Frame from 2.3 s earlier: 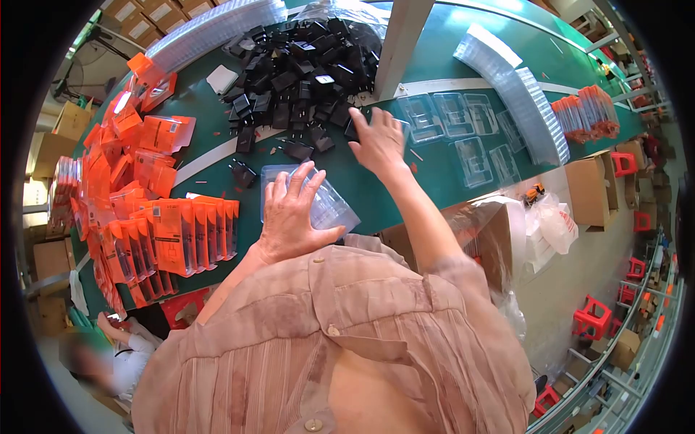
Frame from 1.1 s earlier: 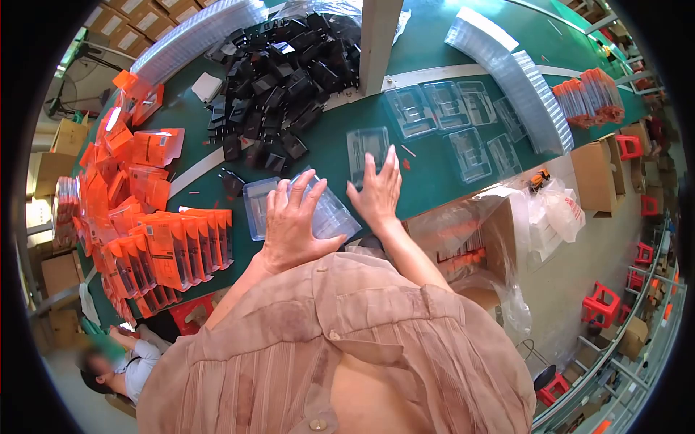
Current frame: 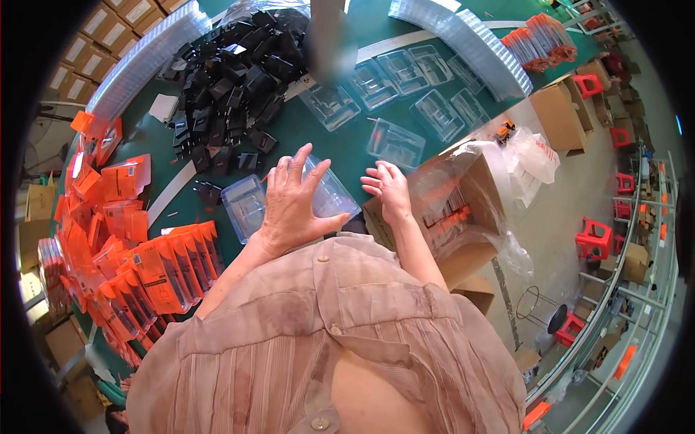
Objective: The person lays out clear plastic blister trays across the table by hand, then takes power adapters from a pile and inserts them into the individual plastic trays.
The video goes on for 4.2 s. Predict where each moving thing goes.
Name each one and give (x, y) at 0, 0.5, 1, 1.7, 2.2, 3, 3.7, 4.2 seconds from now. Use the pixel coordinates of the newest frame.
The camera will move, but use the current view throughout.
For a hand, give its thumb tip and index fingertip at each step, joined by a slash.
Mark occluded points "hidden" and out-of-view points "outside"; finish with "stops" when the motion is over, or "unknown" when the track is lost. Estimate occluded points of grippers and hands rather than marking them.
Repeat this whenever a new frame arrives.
short stack of clear blister trays: (328, 193) (336, 196) (368, 199) (325, 193) (322, 200) (327, 207) (312, 211) (305, 217)
clear plastic blister tray: (395, 142) (401, 134) (401, 134) (405, 140) (406, 131) stops
clear plastic blister tray: hidden hidden hidden hidden hidden hidden (398, 188) (368, 162)
left hand: (341, 215)/(326, 164) (348, 224)/(342, 156) (379, 232)/(378, 165) (340, 216)/(324, 159) (338, 231)/(320, 160) (345, 239)/(337, 169) (326, 239)/(319, 180) (321, 245)/(307, 185)
right hand: (382, 164)/(377, 161) (340, 194)/(337, 202) (393, 175)/(396, 155) (417, 158)/(404, 143) (372, 148)/(381, 131) (331, 202)/(328, 212) (422, 199)/(414, 201) (350, 179)/(337, 181)

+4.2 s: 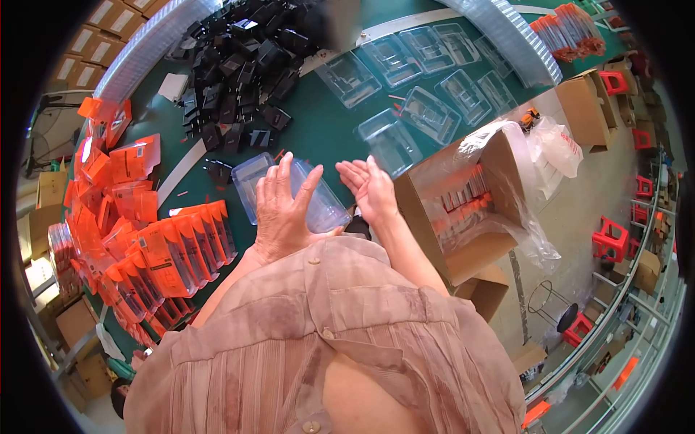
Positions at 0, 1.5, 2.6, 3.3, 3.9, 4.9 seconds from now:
short stack of clear blister trays: (318, 200) (287, 218) (289, 218) (315, 211) (304, 211) (257, 216)
clear plastic blister tray: (389, 142) (382, 135) (382, 135) (398, 160) (394, 137) (394, 137)
clear plastic blister tray: hidden (342, 160) (309, 124) (315, 121) stops
black power adapter: (276, 117) (276, 117) (276, 117) (276, 117) (276, 117) (218, 93)
left hand: (335, 229)/(321, 165) (311, 236)/(278, 181) (315, 240)/(284, 190) (336, 237)/(318, 181) (330, 240)/(302, 173) (260, 223)/(256, 195)
right hand: (369, 159)/(355, 161) (366, 153)/(358, 158) (327, 123)/(315, 113) (385, 192)/(388, 191) (297, 161)/(295, 144) (213, 104)/(215, 97)

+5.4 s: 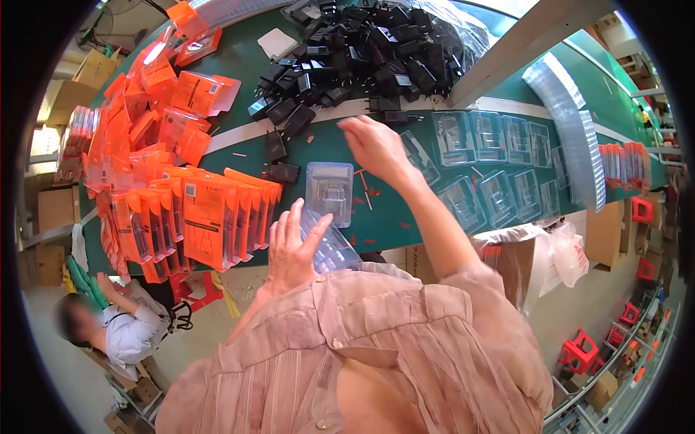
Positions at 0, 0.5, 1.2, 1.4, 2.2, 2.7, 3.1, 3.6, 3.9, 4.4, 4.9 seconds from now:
short stack of clear blister trays: (329, 245) (371, 254) (385, 260) (387, 255) (369, 246) (366, 240) (368, 245) (370, 255) (373, 253) (339, 243) (330, 238)
clear plastic blister tray: hidden hidden hidden hidden (411, 237) (399, 216) (401, 223) stops
clear plastic blister tray: hidden hidden hidden hidden hidden hidden hidden hidden hidden (390, 189) (350, 126)
left hand: (340, 261)/(329, 216) (377, 270)/(387, 214) (380, 273)/(410, 225) (382, 269)/(415, 226) (373, 276)/(388, 232) (374, 273)/(382, 224) (377, 273)/(390, 213) (376, 263)/(389, 215) (376, 258)/(396, 218) (354, 273)/(347, 229) (344, 262)/(338, 219)
right hand: (351, 134)/(344, 127) (372, 250)/(367, 258) (385, 257)/(374, 261) (384, 253)/(378, 258) (440, 244)/(428, 248) (416, 224)/(427, 214) (378, 229)/(379, 226) (373, 244)/(364, 254) (372, 246)/(368, 253) (424, 190)/(415, 203) (370, 122)/(361, 132)

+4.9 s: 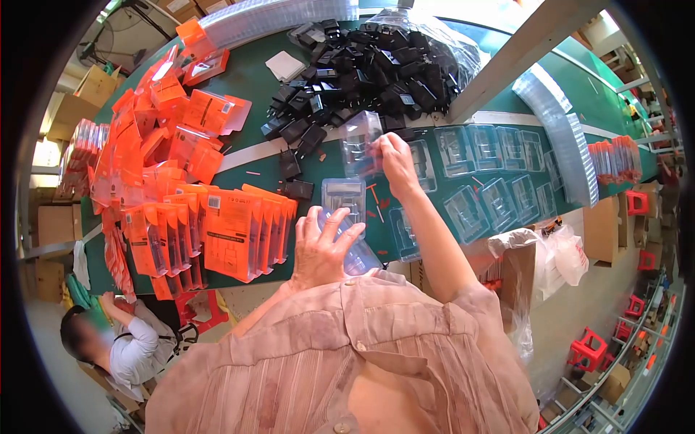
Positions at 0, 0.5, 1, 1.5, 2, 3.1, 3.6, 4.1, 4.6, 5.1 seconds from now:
short stack of clear blister trays: (353, 245) (358, 224) (417, 238) (432, 251) (488, 222) (524, 152) (517, 184) (482, 195) (494, 205) (489, 201)
clear plastic blister tray: hidden hidden hidden hidden hidden hidden hidden (524, 194) (524, 104) (522, 108)
left hand: (366, 269)/(360, 227) (375, 253)/(363, 190) (417, 284)/(440, 210) (423, 283)/(454, 220) (484, 244)/(504, 198) (524, 184)/(535, 131) (528, 219)/(523, 172) (496, 212)/(479, 178) (504, 218)/(482, 192) (503, 221)/(479, 177)
right hand: (380, 139)/(373, 149) (369, 183)/(372, 162) (430, 221)/(404, 217) (447, 245)/(436, 259) (497, 221)/(489, 230) (537, 152)/(537, 166) (521, 185)/(525, 200) (545, 195)/(548, 206) (539, 104)/(533, 105) (508, 170)/(500, 181)

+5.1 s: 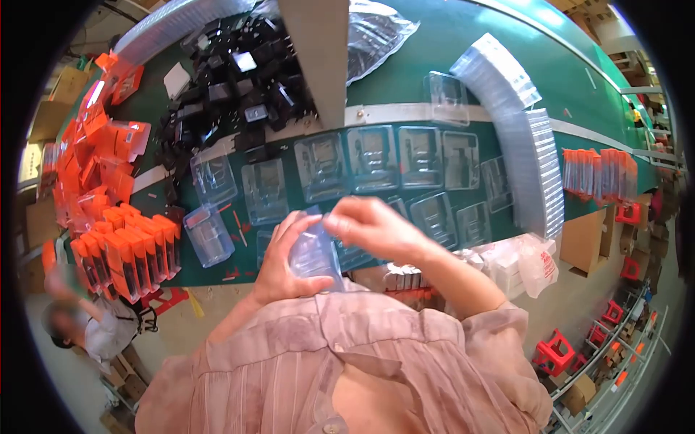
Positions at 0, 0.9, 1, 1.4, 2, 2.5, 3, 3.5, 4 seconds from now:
clear plastic blister tray: hidden hidden (351, 237) (403, 90) stops
clear plastic blister tray: hidden hidden hidden hidden hidden hidden (384, 224) (496, 126) (485, 124)
long row of nested clear trays: (534, 174) (534, 174) (534, 174) (534, 174) (534, 174) (534, 174) (534, 174) (549, 167) (543, 166)
left hand: (327, 284)/(313, 218) (341, 293)/(332, 226) (329, 284)/(312, 224) (329, 287)/(314, 225) (339, 286)/(317, 220) (343, 295)/(328, 226) (324, 282)/(317, 232) (326, 277)/(318, 225) (331, 273)/(324, 223)
right hand: (327, 224)/(335, 229) (337, 247)/(336, 263) (370, 232)/(367, 245) (427, 85)/(419, 88) (321, 245)/(318, 261) (331, 255)/(328, 270) (413, 228)/(412, 238) (522, 125)/(515, 123) (510, 121)/(508, 123)

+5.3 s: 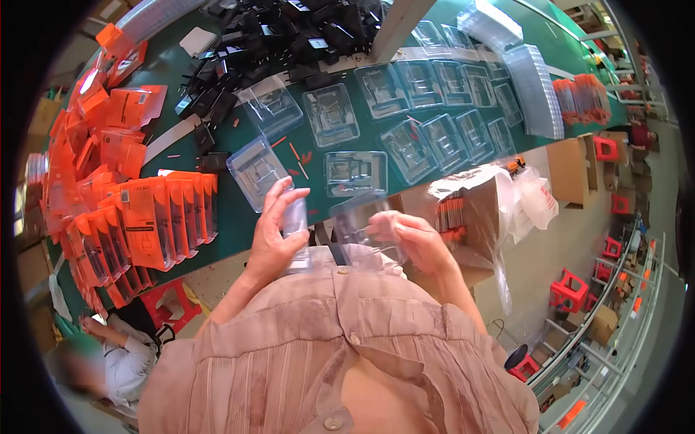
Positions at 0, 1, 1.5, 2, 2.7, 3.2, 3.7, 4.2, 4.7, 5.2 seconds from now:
short stack of clear blister trays: (294, 225) (307, 242) (314, 231) (319, 233) (342, 233) (279, 251) (286, 252) (287, 247) (284, 246) (302, 233)
clear plastic blister tray: (355, 174) (355, 174) (365, 170) (365, 176) (374, 168) (374, 168) (374, 168) (374, 165) (385, 213) (374, 174)
clear plastic blister tray: (366, 226) (361, 237) (366, 241) (392, 231) (412, 237) (335, 217) (315, 189) (315, 194) (316, 195) (332, 183)
left hand: (304, 233)/(304, 194) (288, 237)/(314, 201) (306, 205)/(329, 192) (314, 206)/(328, 200) (337, 209)/(351, 203) (268, 227)/(289, 194) (278, 230)/(301, 195) (282, 222)/(300, 199) (282, 219)/(299, 196) (300, 204)/(315, 181)
right hand: (398, 225)/(375, 220) (374, 235)/(369, 229) (377, 227)/(364, 180) (398, 224)/(372, 191) (428, 237)/(418, 208) (350, 216)/(355, 206) (331, 180)/(341, 176) (355, 189)/(362, 183) (408, 237)/(407, 224) (388, 167)/(385, 164)

